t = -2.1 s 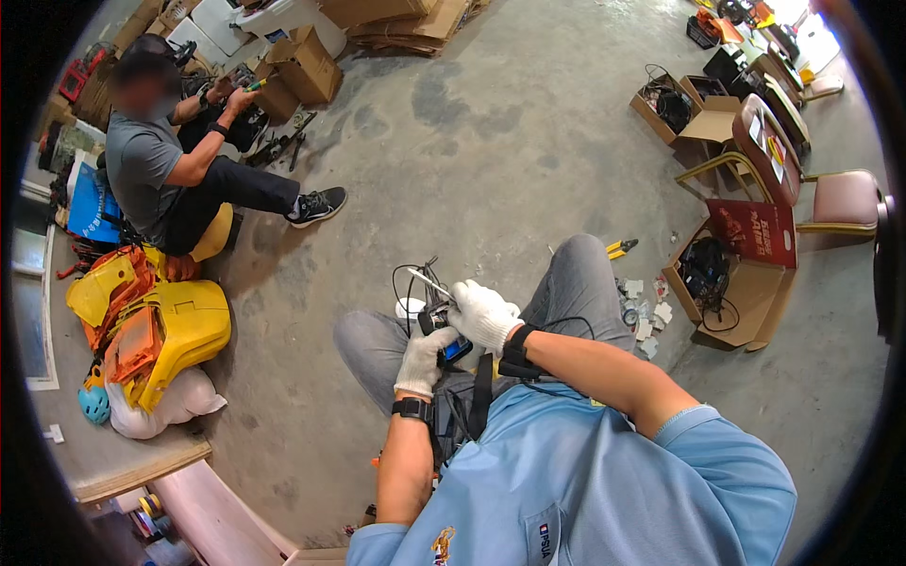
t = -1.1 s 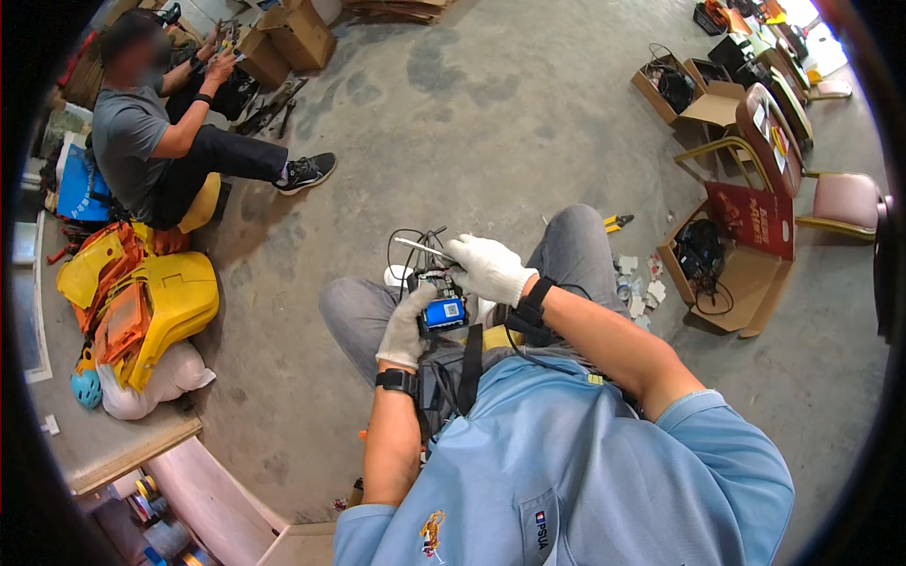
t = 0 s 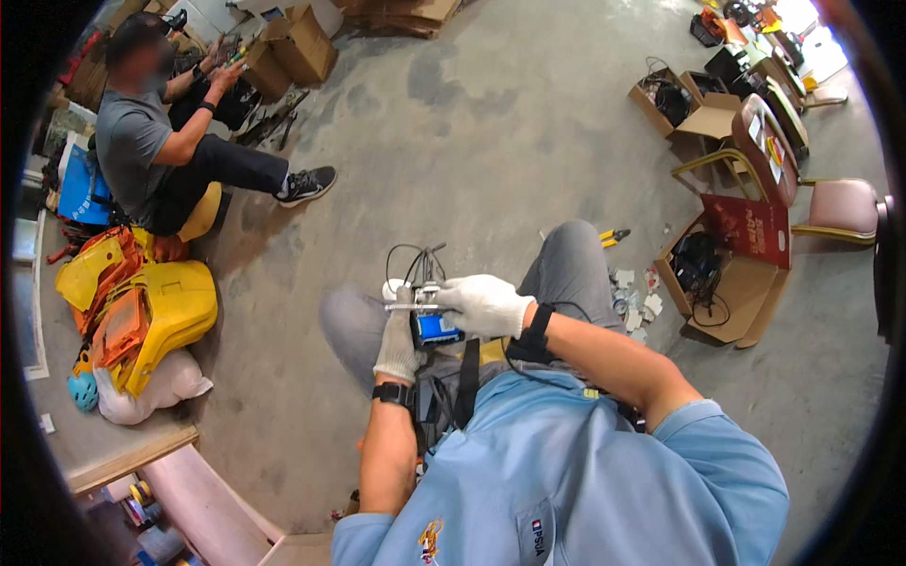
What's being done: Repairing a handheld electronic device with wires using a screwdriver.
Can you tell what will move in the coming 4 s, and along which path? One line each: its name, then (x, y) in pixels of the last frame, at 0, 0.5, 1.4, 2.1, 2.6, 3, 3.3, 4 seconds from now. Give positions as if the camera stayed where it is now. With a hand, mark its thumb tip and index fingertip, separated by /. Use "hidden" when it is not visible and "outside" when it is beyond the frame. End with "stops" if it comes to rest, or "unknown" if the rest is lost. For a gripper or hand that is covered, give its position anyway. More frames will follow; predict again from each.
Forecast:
screwdriver with red and black handle: (440, 307) (434, 294) (424, 305) (421, 299) (425, 301) (423, 303) (425, 303) (439, 297)
left hand: (402, 285)/(432, 289) (399, 287)/(433, 287) (412, 294)/(434, 296) (413, 293)/(435, 296) (419, 293)/(442, 294) (416, 293)/(443, 297) (421, 293)/(452, 295) (413, 290)/(435, 290)
right hand: (453, 315)/(440, 306) (446, 318)/(431, 304) (437, 315)/(432, 301) (429, 306)/(420, 301) (438, 311)/(415, 298) (442, 315)/(413, 295) (450, 314)/(417, 303) (444, 307)/(445, 298)

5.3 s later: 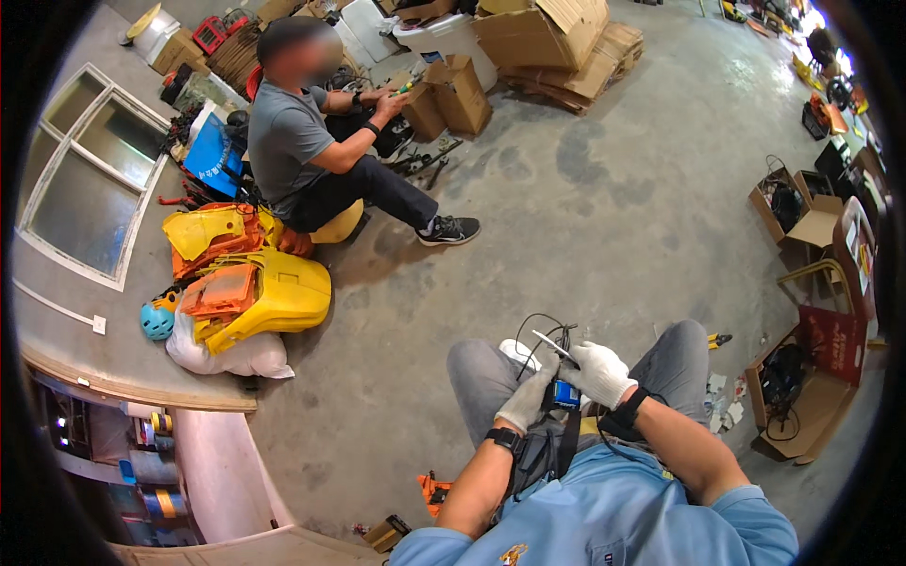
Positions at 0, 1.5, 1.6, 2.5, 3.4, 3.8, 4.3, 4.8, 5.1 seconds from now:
screwdriver with red and black handle: (566, 355) (563, 363) (564, 364) (586, 361) (606, 338) (606, 349) (607, 353) (615, 349) (624, 347)
left hand: (551, 357)/(570, 366) (574, 377)/(582, 376) (573, 378)/(581, 377) (562, 390)/(578, 387) (555, 367)/(573, 366) (543, 353)/(567, 357) stops
right hand: (563, 372)/(574, 364) (574, 377)/(573, 367) (574, 377)/(573, 368) (577, 376)/(584, 372) (593, 347)/(595, 347) (594, 359)/(593, 352) (594, 370)/(596, 365) (600, 360)/(600, 357) (609, 352)/(608, 350)

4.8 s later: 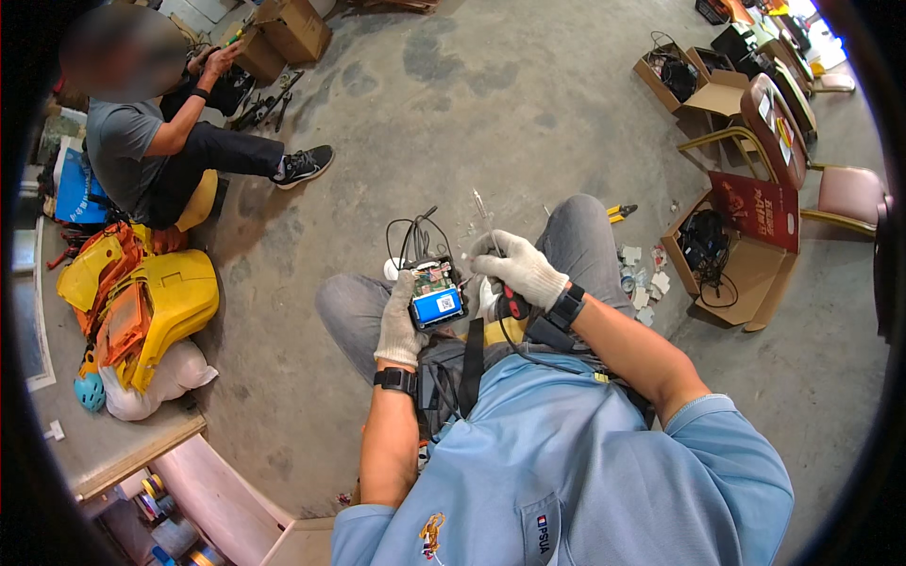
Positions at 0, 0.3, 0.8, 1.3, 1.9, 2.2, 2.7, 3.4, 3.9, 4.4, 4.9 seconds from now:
screwdriver with red and black handle: (494, 243) (505, 239) (474, 251) (464, 261) (472, 260) (472, 258) (466, 271) (474, 265) (470, 267) (467, 269) (471, 258)
left hand: (402, 269)/(434, 262) (405, 270)/(437, 262) (408, 270)/(440, 267) (411, 272)/(441, 271) (418, 273)/(449, 275) (420, 272)/(451, 276) (413, 270)/(445, 274) (424, 272)/(451, 275) stops
right hand: (479, 260)/(479, 257) (487, 248)/(487, 246) (465, 267)/(464, 263) (462, 278)/(462, 261) (463, 278)/(463, 270) (463, 278)/(463, 269) (458, 286)/(464, 273) (466, 277)/(473, 266) (464, 282)/(477, 273) (465, 286)/(473, 273) (465, 275)/(470, 268)

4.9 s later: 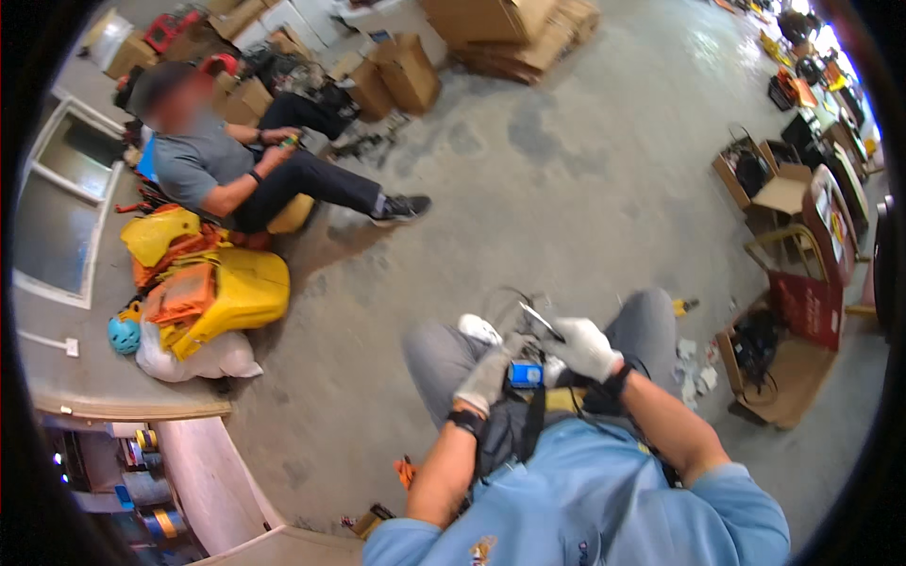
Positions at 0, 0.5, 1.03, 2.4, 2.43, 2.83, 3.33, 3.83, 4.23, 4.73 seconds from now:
left hand: (515, 335)/(537, 342) (511, 333)/(534, 342) (511, 332)/(533, 341) (516, 331)/(535, 340) (516, 331)/(535, 340) (518, 333)/(535, 340) (519, 332)/(537, 340) (517, 330)/(537, 339) (524, 339)/(537, 343) (525, 357)/(535, 344)

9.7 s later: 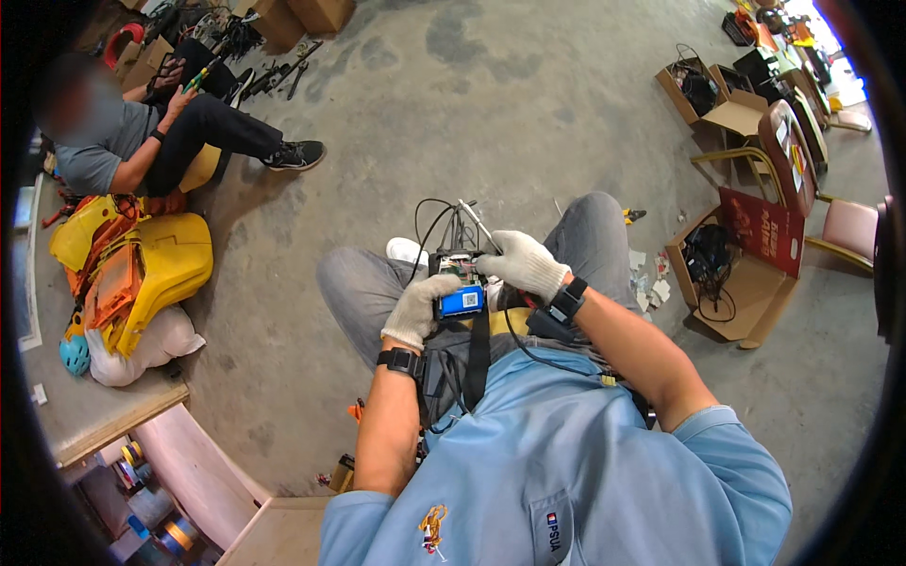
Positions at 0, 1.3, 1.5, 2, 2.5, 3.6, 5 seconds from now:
screwdriver with red and black handle: (494, 243) (454, 249) (454, 249) (458, 242) (456, 241) (451, 237) (454, 234)
left hand: (454, 278)/(469, 267) (427, 245)/(452, 252) stops
right hand: (482, 264)/(492, 260) (456, 263)/(458, 254) (457, 260)/(460, 252) stops

